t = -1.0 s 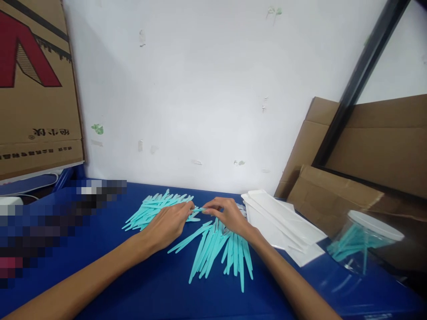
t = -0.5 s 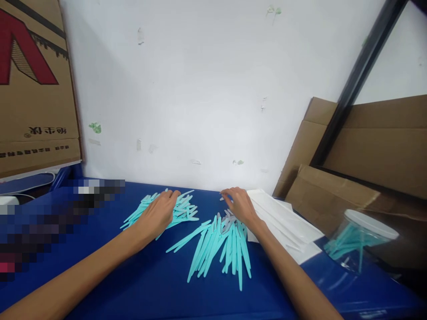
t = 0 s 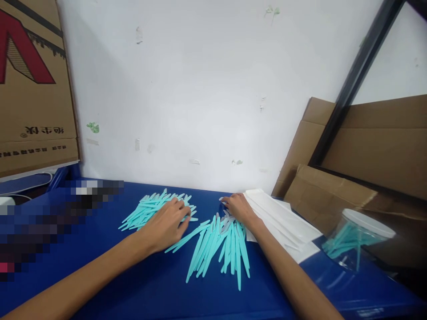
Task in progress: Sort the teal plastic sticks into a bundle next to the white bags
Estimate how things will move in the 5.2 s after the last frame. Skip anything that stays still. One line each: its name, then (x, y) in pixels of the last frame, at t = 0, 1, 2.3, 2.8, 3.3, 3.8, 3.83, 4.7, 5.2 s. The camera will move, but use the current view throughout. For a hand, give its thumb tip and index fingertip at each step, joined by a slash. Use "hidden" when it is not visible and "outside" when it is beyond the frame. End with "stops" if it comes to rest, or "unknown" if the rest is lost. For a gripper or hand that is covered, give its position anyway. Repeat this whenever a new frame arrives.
teal plastic stick: (180, 240) (190, 209) hidden hidden hidden hidden hidden hidden hidden
teal plastic stick: (191, 236) (191, 236) (191, 236) (191, 236) (192, 231) (192, 227) (192, 227) (194, 206) (193, 204)
left hand: (188, 218)/(189, 218) (189, 210)/(190, 211) (180, 203)/(179, 205) (178, 232)/(189, 203) (189, 235)/(187, 226) (188, 227)/(186, 224) (189, 227)/(187, 224) (188, 210)/(191, 208) (187, 208)/(190, 207)
right hand: (226, 203)/(222, 200) (209, 203)/(207, 203) (209, 204)/(202, 196) (212, 204)/(207, 202) (222, 203)/(219, 198) (221, 201)/(218, 195) (221, 202)/(219, 195) (213, 199)/(210, 196) (213, 197)/(211, 195)

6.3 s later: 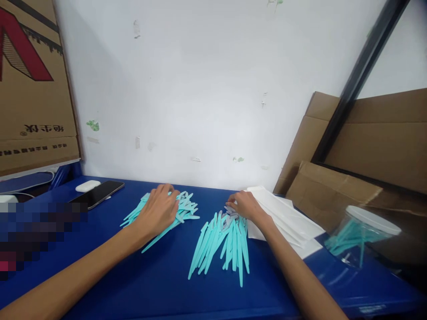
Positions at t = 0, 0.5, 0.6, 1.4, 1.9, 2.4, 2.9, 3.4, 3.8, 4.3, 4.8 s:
teal plastic stick: (195, 252) (195, 252) (195, 252) (191, 231) (200, 214) (193, 205) (195, 203) (195, 207) (171, 187) hidden hidden
small clear cap: hidden hidden hidden hidden (212, 199) (210, 198) (210, 198) (204, 205) (182, 180) hidden hidden
left hand: (178, 201)/(179, 199) (198, 240)/(197, 235) (198, 238)/(195, 235) (190, 232)/(186, 234) (193, 217)/(193, 220) (190, 209)/(184, 220) (189, 207)/(184, 218) (191, 210)/(187, 219) (160, 200)/(166, 195) (195, 215)/(190, 217) (194, 232)/(199, 227)
right hand: (227, 203)/(228, 204) (227, 206)/(227, 207) (227, 205)/(227, 207) (220, 198)/(215, 196) (215, 196)/(215, 196) (215, 198)/(215, 197) (213, 198)/(213, 197) (206, 206)/(205, 205) (227, 200)/(226, 202) (230, 204)/(228, 207) (226, 198)/(224, 200)

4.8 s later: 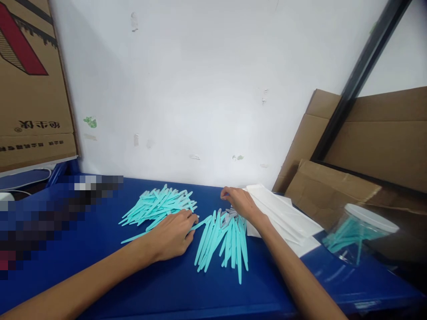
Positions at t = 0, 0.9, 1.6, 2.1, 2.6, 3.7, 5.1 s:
teal plastic stick: (197, 226) (191, 203) (193, 202) (193, 200) (193, 203) (193, 197) (194, 200)
small clear cap: hidden (209, 199) (210, 198) (210, 196) (205, 202) (223, 184) (206, 200)
left hand: (194, 229)/(198, 225) (178, 209)/(186, 206) (179, 208)/(188, 204) (179, 206)/(188, 203) (182, 207)/(189, 205) (180, 202)/(186, 199) (185, 203)/(189, 204)
right hand: (225, 196)/(223, 198) (210, 200)/(207, 199) (210, 199)/(207, 198) (211, 197)/(207, 197) (204, 203)/(200, 201) (227, 180)/(224, 178) (208, 196)/(204, 205)

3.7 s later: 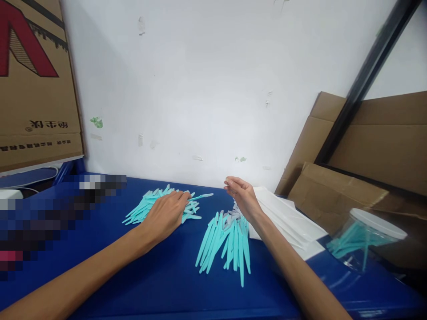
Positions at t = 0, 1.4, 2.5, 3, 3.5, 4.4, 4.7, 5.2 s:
teal plastic stick: hidden hidden hidden (201, 237) (211, 235) (214, 223) (204, 196) (202, 194)
small clear cap: (225, 185) (209, 201) hidden hidden hidden hidden hidden hidden
left hand: (183, 202)/(189, 200) (188, 204)/(192, 204) (211, 261)/(217, 231) (204, 246)/(207, 236) (203, 238)/(199, 241) (201, 222)/(201, 225) (187, 201)/(189, 202) (184, 200)/(185, 203)
right hand: (229, 181)/(227, 179) (211, 197)/(207, 206) (233, 207)/(238, 208) (237, 205)/(234, 207) (238, 205)/(233, 204) (229, 192)/(224, 190) (226, 186)/(227, 187) (226, 187)/(225, 186)

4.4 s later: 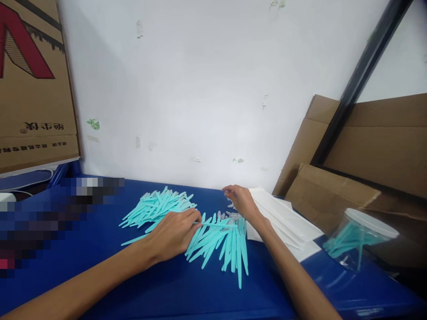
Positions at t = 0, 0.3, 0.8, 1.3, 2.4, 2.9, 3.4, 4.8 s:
teal plastic stick: (212, 225) (202, 198) (200, 196) (199, 202) hidden hidden hidden hidden
teal plastic stick: hidden (195, 235) (195, 235) (195, 235) (199, 227) (195, 223) (200, 216) (194, 200)
small clear cap: hidden (222, 192) (219, 190) (215, 197) hidden hidden hidden hidden
left hand: (199, 224)/(199, 227) (185, 202)/(187, 204) (182, 202)/(183, 205) (189, 207)/(189, 208) (199, 230)/(198, 230) (191, 230)/(185, 233) (191, 219)/(190, 222) (178, 206)/(184, 205)
right hand: (227, 193)/(222, 191) (224, 188)/(225, 189) (223, 189)/(223, 188) (217, 196)/(215, 194) (231, 204)/(229, 203) (226, 204)/(222, 202) (220, 200)/(215, 193) (213, 197)/(212, 196)

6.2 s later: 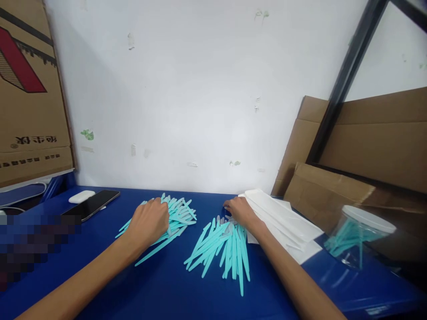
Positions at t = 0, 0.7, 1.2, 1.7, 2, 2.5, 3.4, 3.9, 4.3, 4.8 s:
teal plastic stick: hidden (203, 238) (204, 232) (198, 206) (198, 202) (196, 200) (196, 204) (186, 195) (163, 197) hidden
small clear cap: hidden hidden hidden (216, 200) (218, 198) (220, 194) (214, 200) (204, 189) hidden hidden
left hand: (165, 209)/(161, 217) (195, 245)/(201, 237) (194, 234)/(192, 239) (179, 211)/(178, 215) (177, 209)/(177, 213) (176, 207)/(177, 210) (181, 209)/(182, 212) (175, 202)/(173, 205) (168, 205)/(164, 210) (198, 246)/(199, 237)
right hand: (228, 208)/(225, 208) (224, 207)/(212, 203) (216, 204)/(211, 202) (217, 200)/(214, 199) (219, 198)/(215, 198) (222, 195)/(218, 191) (215, 201)/(211, 198) (221, 197)/(218, 194) (228, 203)/(227, 205) (236, 212)/(233, 211)

